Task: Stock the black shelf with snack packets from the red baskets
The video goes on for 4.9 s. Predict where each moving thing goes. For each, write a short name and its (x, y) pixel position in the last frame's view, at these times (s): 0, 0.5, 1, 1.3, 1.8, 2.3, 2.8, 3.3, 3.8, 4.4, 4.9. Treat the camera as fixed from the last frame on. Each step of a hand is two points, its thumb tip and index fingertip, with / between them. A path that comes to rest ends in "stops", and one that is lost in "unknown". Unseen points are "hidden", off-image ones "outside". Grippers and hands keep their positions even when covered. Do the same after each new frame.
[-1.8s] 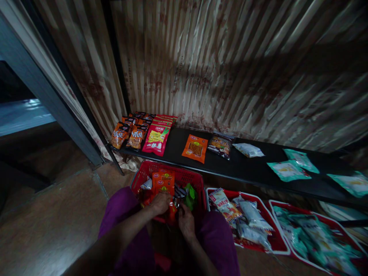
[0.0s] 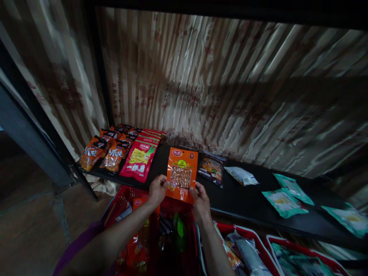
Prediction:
orange snack stick packet: (181, 175) (173, 175) (178, 180) (181, 185) (178, 182) (184, 183) (178, 177) (182, 175) (175, 161) (177, 161) (178, 160)
left hand: (167, 183)/(167, 184) (164, 165)/(166, 167) (170, 168)/(170, 172) (174, 165)/(174, 170) (170, 165)/(171, 169) (177, 174)/(177, 176) (171, 168)/(171, 170) (174, 174)/(176, 174) (168, 164)/(169, 162) (170, 172)/(171, 160) (173, 174)/(173, 161)
right hand: (191, 187)/(193, 183) (184, 184)/(184, 182) (193, 170)/(191, 172) (194, 170)/(192, 171) (192, 170)/(189, 171) (198, 169)/(195, 171) (191, 172)/(189, 173) (195, 171)/(194, 171) (186, 176)/(184, 172) stops

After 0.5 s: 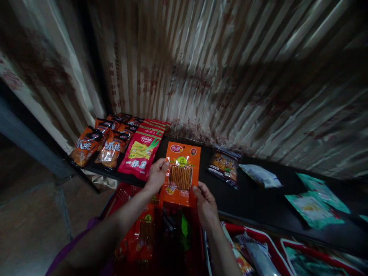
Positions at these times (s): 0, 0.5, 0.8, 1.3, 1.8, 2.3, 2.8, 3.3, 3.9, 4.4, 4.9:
orange snack stick packet: (181, 174) (188, 182) (191, 188) (187, 185) (196, 186) (187, 178) (192, 176) (184, 159) (187, 158) stops
left hand: (170, 163)/(171, 164) (177, 167)/(177, 172) (182, 164)/(183, 169) (177, 163)/(179, 167) (186, 175)/(187, 176) (178, 166)/(179, 169) (183, 175)/(185, 173) (175, 162)/(176, 159) (178, 172)/(179, 157) (182, 175)/(182, 158) (179, 172)/(180, 159)
right hand: (194, 186)/(194, 182) (206, 170)/(204, 171) (208, 171)/(205, 171) (205, 170)/(200, 171) (214, 170)/(209, 171) (204, 172)/(201, 173) (209, 171)/(207, 171) (198, 178)/(195, 172) (196, 180)/(197, 171) stops

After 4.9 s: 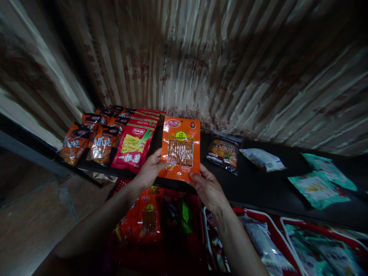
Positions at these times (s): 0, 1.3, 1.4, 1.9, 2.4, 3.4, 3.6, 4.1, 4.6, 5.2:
orange snack stick packet: (181, 150) (185, 153) (186, 151) (184, 150) (173, 151) (182, 176) (182, 176) (177, 179) (179, 181) (179, 174)
left hand: (172, 164)/(173, 150) (168, 166)/(170, 145) (171, 167)/(175, 148) (182, 170)/(178, 148) (170, 161)/(174, 157) (171, 166)/(175, 168) (169, 165)/(176, 169) (166, 157)/(166, 156) (165, 161)/(166, 158) (168, 165)/(170, 163)
right hand: (190, 173)/(190, 162) (195, 164)/(194, 158) (196, 164)/(196, 157) (189, 167)/(186, 158) (171, 178)/(169, 163) (201, 160)/(201, 159) (201, 160)/(202, 159) (193, 163)/(194, 161) (194, 162)/(195, 161) (197, 160)/(198, 158)

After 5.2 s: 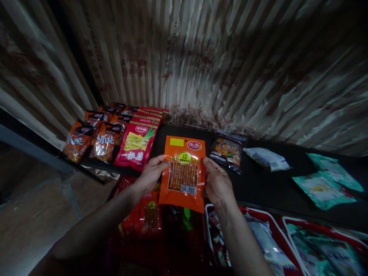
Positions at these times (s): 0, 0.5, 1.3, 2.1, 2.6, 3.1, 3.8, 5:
orange snack stick packet: (183, 172) (183, 171) (178, 153) (179, 151) (180, 149) (183, 148) (187, 147) (187, 149)
left hand: (172, 163)/(174, 162) (172, 162)/(173, 160) (168, 157)/(170, 151) (171, 163)/(173, 152) (173, 165)/(176, 150) (179, 167)/(181, 151) (177, 166)/(184, 155) (172, 161)/(173, 155)
right hand: (202, 159)/(202, 157) (199, 160)/(200, 158) (194, 166)/(193, 161) (191, 168)/(192, 161) (192, 166)/(197, 155) (193, 167)/(191, 153) (186, 167)/(188, 153) (188, 169)/(191, 158)

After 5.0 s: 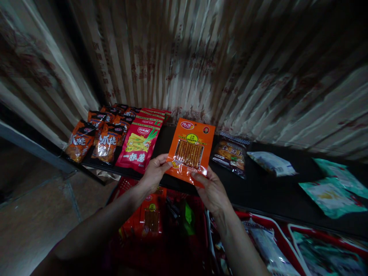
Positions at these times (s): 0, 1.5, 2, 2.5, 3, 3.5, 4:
orange snack stick packet: (190, 152) (181, 147) (178, 136) (178, 133) stops
left hand: (174, 163)/(176, 157) (173, 157)/(171, 145) (169, 144)/(171, 137) (171, 140)/(170, 136) (173, 140)/(170, 136) stops
right hand: (191, 172)/(194, 161) (186, 158)/(186, 153) (181, 145)/(182, 140) (183, 141)/(182, 138) (182, 141)/(183, 138) (181, 142)/(185, 135) (180, 143)/(182, 139)

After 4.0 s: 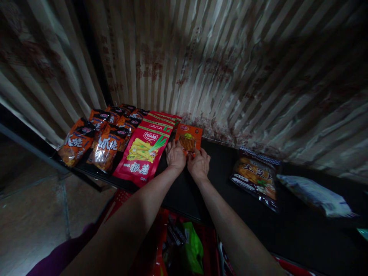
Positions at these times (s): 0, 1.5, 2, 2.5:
left hand: (183, 151)/(179, 141) (148, 168)/(146, 150) stops
right hand: (191, 154)/(193, 149) (179, 120)/(171, 124) unknown

